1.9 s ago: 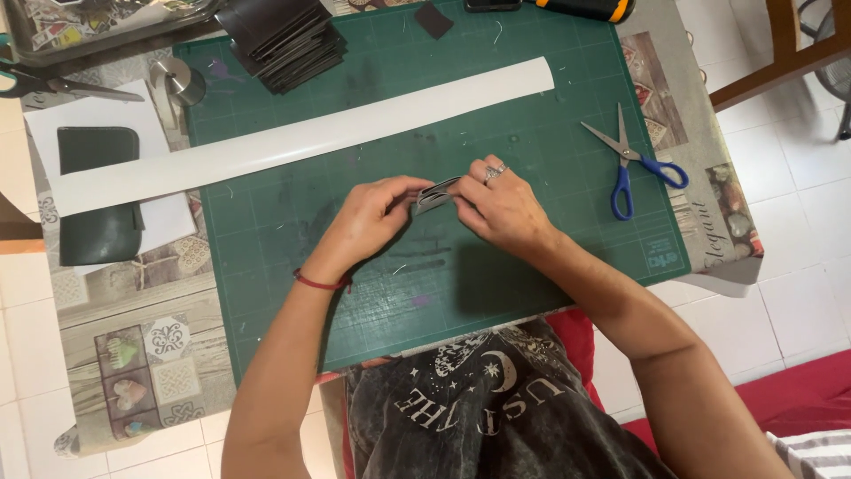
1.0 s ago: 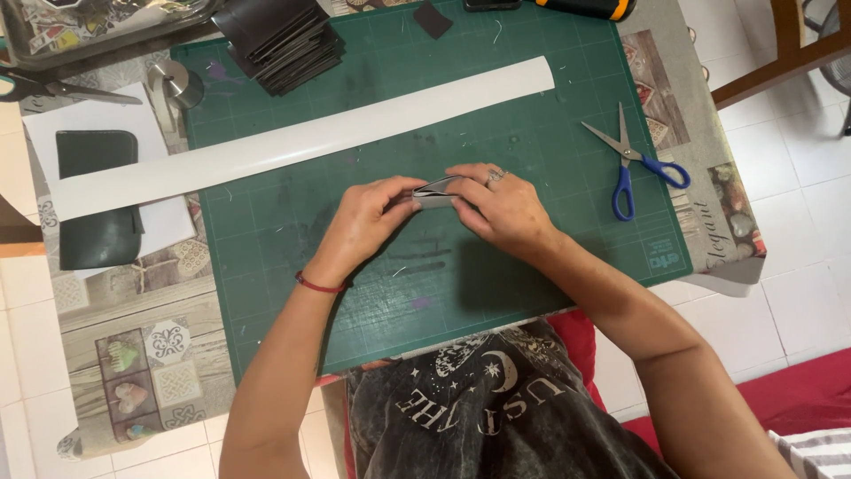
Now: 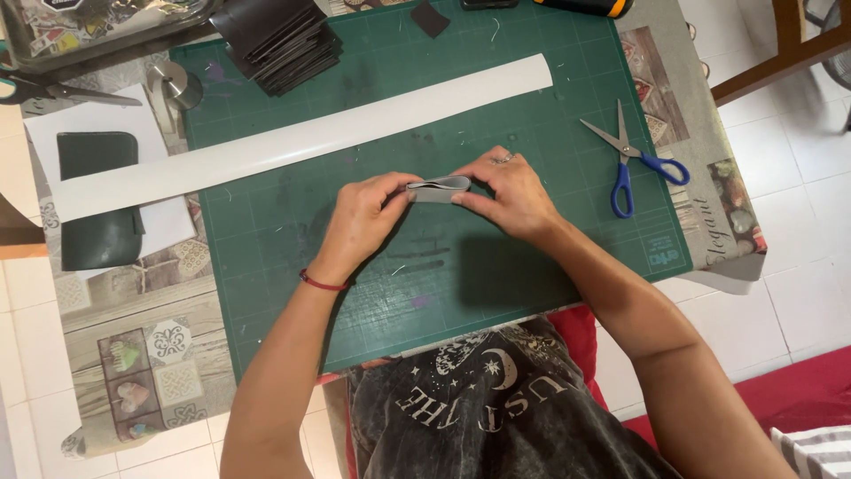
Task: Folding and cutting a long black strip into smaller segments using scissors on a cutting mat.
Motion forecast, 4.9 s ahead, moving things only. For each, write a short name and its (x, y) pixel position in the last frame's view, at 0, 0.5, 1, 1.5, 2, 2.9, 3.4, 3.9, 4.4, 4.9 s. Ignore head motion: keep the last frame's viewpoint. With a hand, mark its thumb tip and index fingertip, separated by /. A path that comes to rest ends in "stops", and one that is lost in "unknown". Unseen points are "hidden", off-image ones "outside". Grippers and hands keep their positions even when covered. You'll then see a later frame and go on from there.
long black strip with white backing: (436, 189) (438, 190) (430, 189) (433, 190) (437, 199) (436, 190) (448, 185) (460, 181) (441, 185) (446, 180)
left hand: (409, 194)/(422, 181) (409, 194)/(421, 183) (399, 192)/(408, 180) (402, 194)/(410, 181) (407, 201)/(418, 187) (405, 193)/(411, 173) (431, 224)/(425, 155) (460, 236)/(438, 148) (452, 216)/(417, 149) (441, 218)/(421, 152)
right hand: (455, 199)/(455, 181) (455, 194)/(461, 186) (447, 201)/(466, 199) (454, 199)/(476, 206) (461, 191)/(473, 200) (463, 187)/(488, 207) (473, 174)/(467, 203) (455, 187)/(451, 222) (477, 193)/(473, 182) (478, 176)/(481, 177)

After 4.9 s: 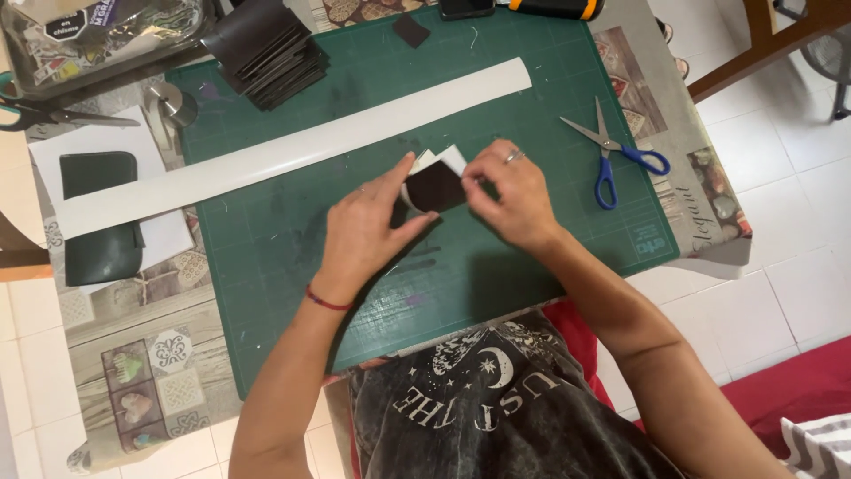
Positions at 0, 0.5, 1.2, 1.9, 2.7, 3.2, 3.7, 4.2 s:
long black strip with white backing: (433, 184) (353, 230) (343, 218) (340, 229) (334, 229) stops
blue-handled scissors: (609, 148) (609, 148) (609, 148) (609, 148) (618, 184) (528, 214) (517, 199) (518, 198)
left hand: (431, 220)/(409, 157) (206, 290)/(186, 240) (467, 203)/(449, 129) (480, 168)/(498, 138) (478, 153)/(486, 150) (477, 156)/(485, 153) (479, 159)/(488, 157) (479, 150)/(488, 160)
right hand: (464, 178)/(467, 179) (554, 157)/(550, 162) (566, 146)/(565, 146) (613, 191)/(646, 165) (611, 228)/(622, 202) (533, 247)/(523, 240) (527, 231)/(516, 224) (528, 231)/(512, 223)

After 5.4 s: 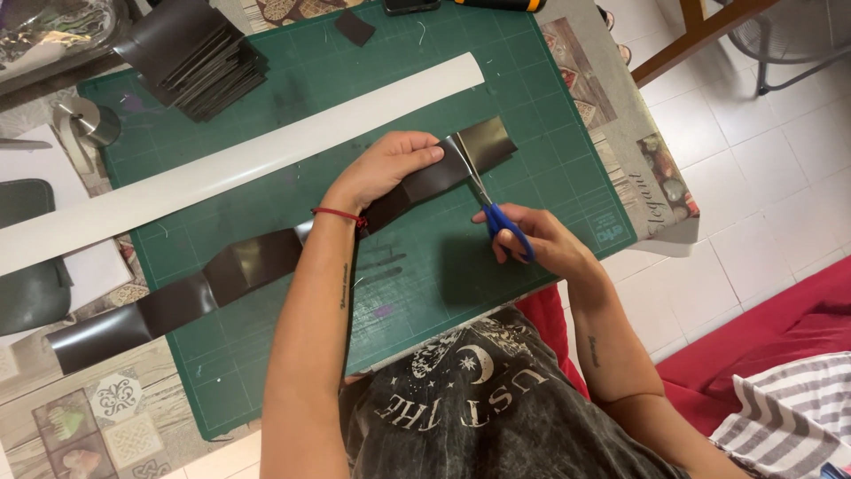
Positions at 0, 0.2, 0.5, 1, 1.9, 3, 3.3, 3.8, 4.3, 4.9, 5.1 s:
long black strip with white backing: (290, 249) (289, 249) (289, 249) (277, 255) (271, 259) (296, 247) stops
blue-handled scissors: (485, 200) (487, 199) (486, 202) (486, 201) (503, 119) (485, 211) stops
left hand: (442, 151)/(451, 161) (442, 151)/(451, 163) (442, 152)/(448, 165) (443, 159)/(447, 173) (446, 161)/(454, 155) (446, 169)/(455, 146) (448, 171)/(457, 143) (444, 169)/(459, 144) (447, 171)/(463, 140) (442, 175)/(463, 139) (440, 173)/(460, 139)
right hand: (498, 232)/(482, 223) (497, 233)/(484, 227) (494, 238)/(485, 232) (490, 231)/(483, 232) (474, 159)/(492, 127) (490, 248)/(486, 243) (487, 241)/(482, 240) (484, 240)/(482, 242) stops

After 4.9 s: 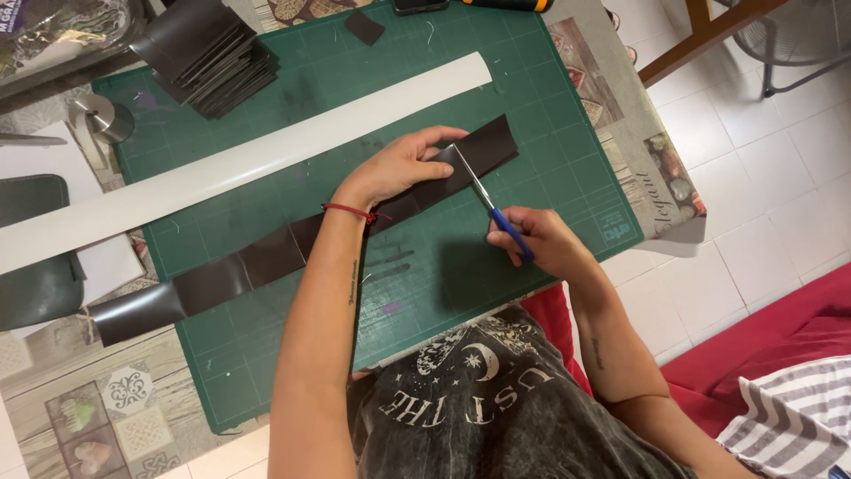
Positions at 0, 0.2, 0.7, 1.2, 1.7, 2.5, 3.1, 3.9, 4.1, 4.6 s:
long black strip with white backing: (300, 241) (298, 242) (290, 247) (296, 246) (351, 216) (361, 223) (355, 225) (328, 241) stops
blue-handled scissors: (489, 205) (490, 205) (491, 204) (503, 135) (555, 127) (499, 200) (499, 200) (501, 205) (499, 202) (515, 161)
left hand: (449, 172)/(469, 136) (446, 170)/(467, 136) (448, 173)/(470, 136) (460, 173)/(478, 129) (448, 165)/(455, 156) (455, 165)/(455, 135) (452, 166)/(457, 122) (454, 160)/(460, 168) stops
right hand: (488, 239)/(493, 242) (489, 237)/(494, 242) (488, 236)/(492, 241) (474, 178)/(489, 147) (519, 155)/(537, 134) (499, 238)/(497, 228) (498, 236)/(498, 233) (495, 239)/(501, 241) (493, 235)/(500, 239) (486, 198)/(493, 175)

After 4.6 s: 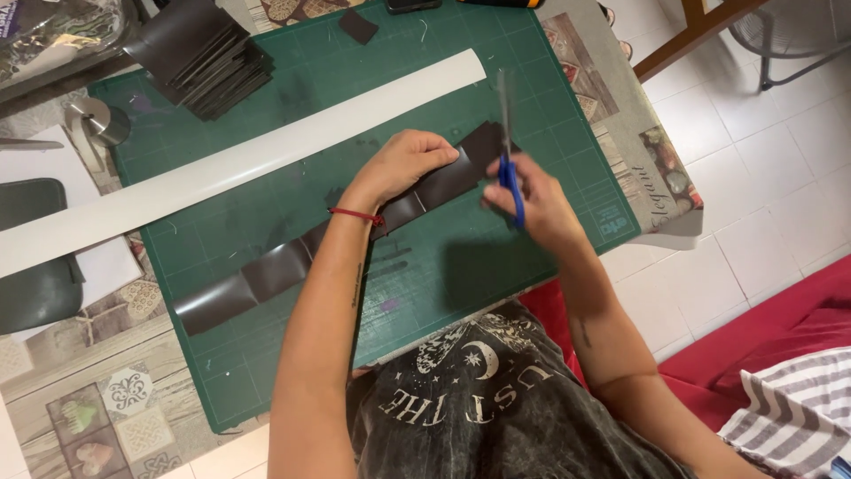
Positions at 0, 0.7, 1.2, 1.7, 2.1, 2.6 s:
long black strip with white backing: (326, 239) (385, 199) (394, 196) stops
blue-handled scissors: (508, 157) (544, 149) (499, 197) (492, 188) stops
right hand: (480, 194)/(487, 172) (517, 185)/(529, 162) (494, 236)/(500, 226) (486, 223)/(492, 220) stops

